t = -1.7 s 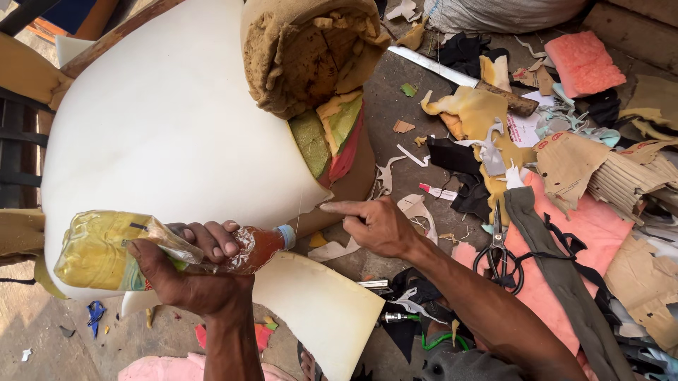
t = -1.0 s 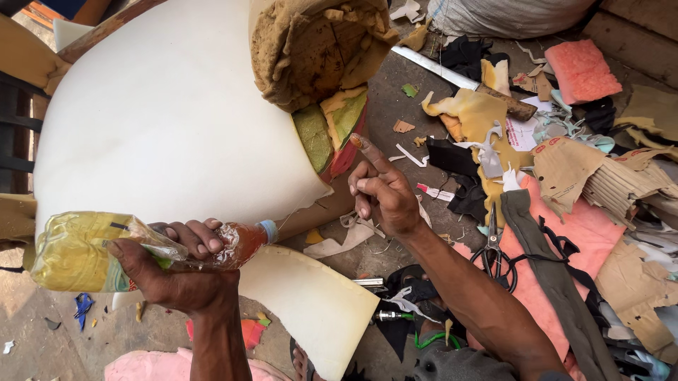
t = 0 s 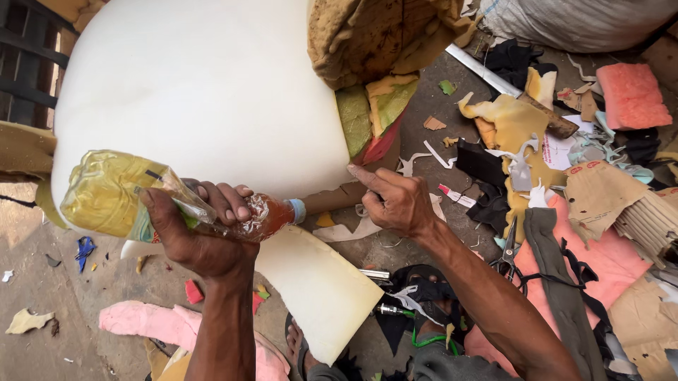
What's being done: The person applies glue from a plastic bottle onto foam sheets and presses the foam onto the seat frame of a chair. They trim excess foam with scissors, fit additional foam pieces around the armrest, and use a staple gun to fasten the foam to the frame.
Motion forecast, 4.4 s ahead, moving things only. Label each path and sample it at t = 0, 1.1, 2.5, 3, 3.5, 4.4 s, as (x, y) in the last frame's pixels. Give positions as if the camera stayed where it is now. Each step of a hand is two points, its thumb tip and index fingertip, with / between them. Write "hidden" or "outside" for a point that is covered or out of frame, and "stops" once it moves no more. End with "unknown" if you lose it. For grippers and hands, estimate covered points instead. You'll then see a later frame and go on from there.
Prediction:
plastic glue bottle: (178, 205) (116, 289) (178, 244) (178, 242) (162, 239) (150, 219)
cream foam strip: (305, 277) (305, 277) (311, 260) (317, 265) (313, 278) (306, 273)
left hand: (138, 200)/(201, 202) (85, 286)/(141, 265) (150, 227)/(191, 193) (147, 218)/(186, 194) (126, 203)/(151, 192) (110, 185)/(135, 173)
right hand: (378, 188)/(356, 157) (309, 322)/(258, 266) (246, 251)/(173, 293) (260, 262)/(198, 306) (296, 269)/(223, 322) (291, 255)/(226, 280)

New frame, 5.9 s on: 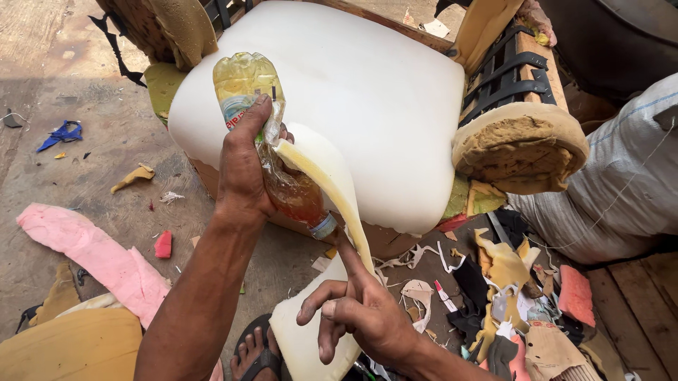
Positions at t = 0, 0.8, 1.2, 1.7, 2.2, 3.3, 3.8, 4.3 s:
cream foam strip: (355, 238) (346, 246) (331, 245) (329, 246) (333, 239) (336, 238) (340, 234) (339, 240)
left hand: (263, 99)/(275, 104) (281, 102)/(293, 108) (269, 99)/(281, 104) (255, 99)/(266, 100) (251, 99)/(262, 101) (260, 100)/(277, 102) stops
right hand: (333, 308)/(340, 234) (373, 226)/(339, 215) (373, 252)/(339, 243) (371, 263)/(334, 259) (369, 261)/(334, 254) (356, 302)/(337, 241) (359, 301)/(332, 244) (374, 239)/(336, 236)

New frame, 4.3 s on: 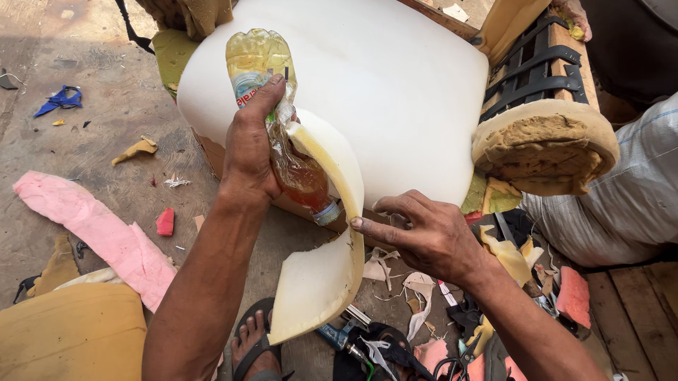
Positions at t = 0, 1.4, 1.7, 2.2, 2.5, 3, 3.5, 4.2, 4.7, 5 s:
plastic glue bottle: (279, 127) (241, 152) (245, 143) (252, 142) (309, 135) (195, 242) (187, 253) stops
cream foam strip: (352, 231) (321, 210) (316, 203) (325, 205) (375, 223) (484, 266) (471, 272) (463, 266) (467, 265) (471, 264)
left hand: (278, 79)/(294, 81) (242, 112)/(254, 118) (244, 108)/(259, 123) (252, 107)/(271, 131) (308, 94)/(340, 127) (186, 208)/(205, 209) (356, 196)/(361, 177) (462, 244)/(488, 212) (457, 275)/(488, 245) (459, 271)/(492, 243)
right hand: (386, 232)/(350, 227) (338, 60)/(363, 13) (339, 69)/(364, 34) (385, 195)/(425, 151) (424, 227)/(449, 171) (518, 269)/(579, 266) (499, 269)/(559, 270) (483, 243)/(539, 254) (495, 250)/(548, 253) (498, 248)/(551, 251)

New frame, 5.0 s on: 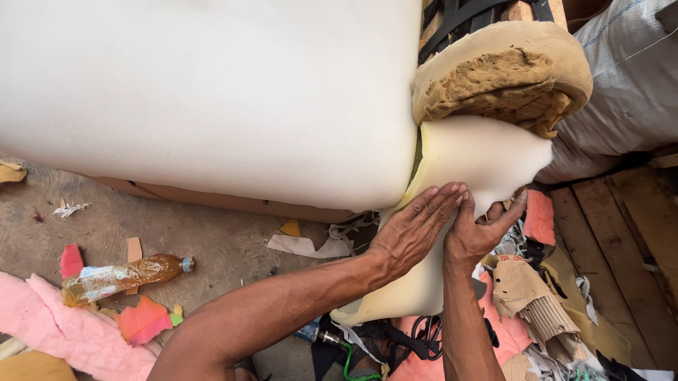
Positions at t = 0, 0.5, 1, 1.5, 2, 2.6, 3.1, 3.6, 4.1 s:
cream foam strip: (440, 217) (430, 225) (426, 237) (431, 232) (424, 234) (412, 245) (416, 240) (407, 239) (407, 242)
left hand: (429, 228)/(459, 193) (421, 222)/(452, 193) (414, 238)/(431, 207) (419, 230)/(440, 195) (410, 177)/(416, 157) (393, 180)/(403, 156) (393, 179)/(403, 138) (367, 190)/(369, 148) (354, 173)/(375, 143)
right hand: (466, 194)/(521, 187) (453, 183)/(485, 163) (430, 166)/(447, 146) (450, 159)/(469, 135) (444, 155)/(462, 125) (422, 178)/(436, 139) (427, 170)/(452, 142) (379, 196)/(394, 167) (387, 182)/(392, 155)

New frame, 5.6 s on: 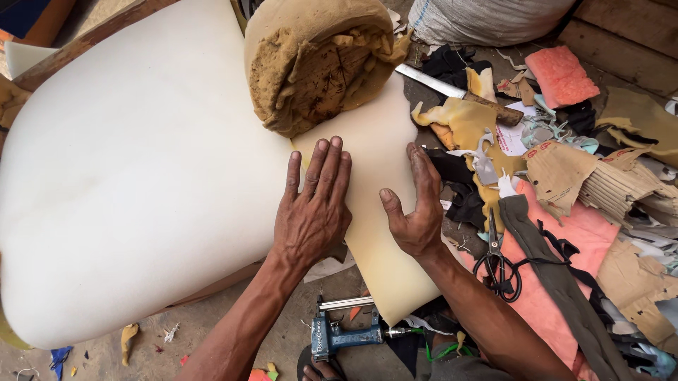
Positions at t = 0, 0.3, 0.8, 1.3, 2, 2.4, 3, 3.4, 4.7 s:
cream foam strip: (373, 206) (359, 213) (365, 194) (371, 199) (371, 196) (367, 194) (364, 193) (361, 202) (357, 217)
blue pneumatic staple gun: (344, 331) (344, 331) (344, 331) (340, 331) (349, 264) (339, 269) (346, 288) (364, 312) (401, 268)
left hand: (341, 203)/(345, 157) (355, 192)/(358, 149) (339, 200)/(334, 157) (335, 203)/(334, 157) (326, 214)/(338, 148) (326, 221)/(337, 154) (325, 211)/(327, 148) (319, 188)/(327, 146) (302, 240)/(316, 211)
right hand: (383, 189)/(411, 147) (349, 177)/(399, 127) (383, 204)/(386, 162) (328, 357)/(309, 329) (362, 294)/(354, 244) (355, 291)/(342, 245) (353, 309)/(337, 251) (351, 319)/(335, 292) (325, 228)/(318, 200)

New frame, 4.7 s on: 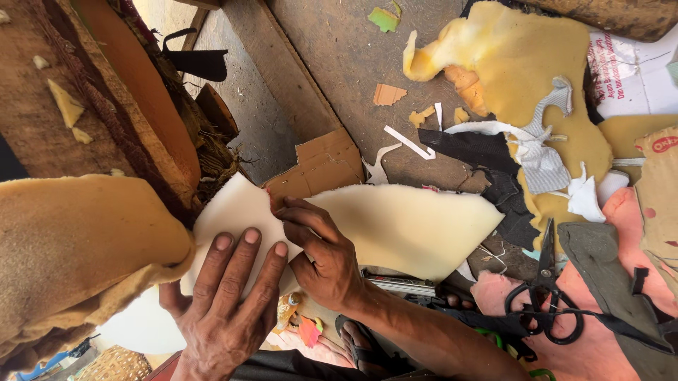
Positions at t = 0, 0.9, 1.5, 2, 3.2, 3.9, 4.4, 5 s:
cream foam strip: (344, 222) (331, 231) (337, 216) (317, 220) (299, 240) (308, 204) (311, 208) (314, 214)
blue pneumatic staple gun: (400, 289) (400, 289) (400, 289) (400, 289) (353, 231) (348, 237) (344, 256) (349, 275)
left hand: (273, 276)/(277, 246) (287, 262)/(263, 221) (280, 274)/(295, 247) (272, 253)/(255, 227) (267, 244)/(256, 228) (266, 242)/(261, 228) (266, 238)/(262, 227) (269, 228)/(268, 208)
right hand: (303, 248)/(281, 225) (309, 255)/(315, 211) (284, 225)/(293, 202) (318, 262)/(323, 218) (380, 249)/(344, 203) (371, 260)/(348, 212) (358, 279)/(332, 228) (362, 306)/(342, 246)

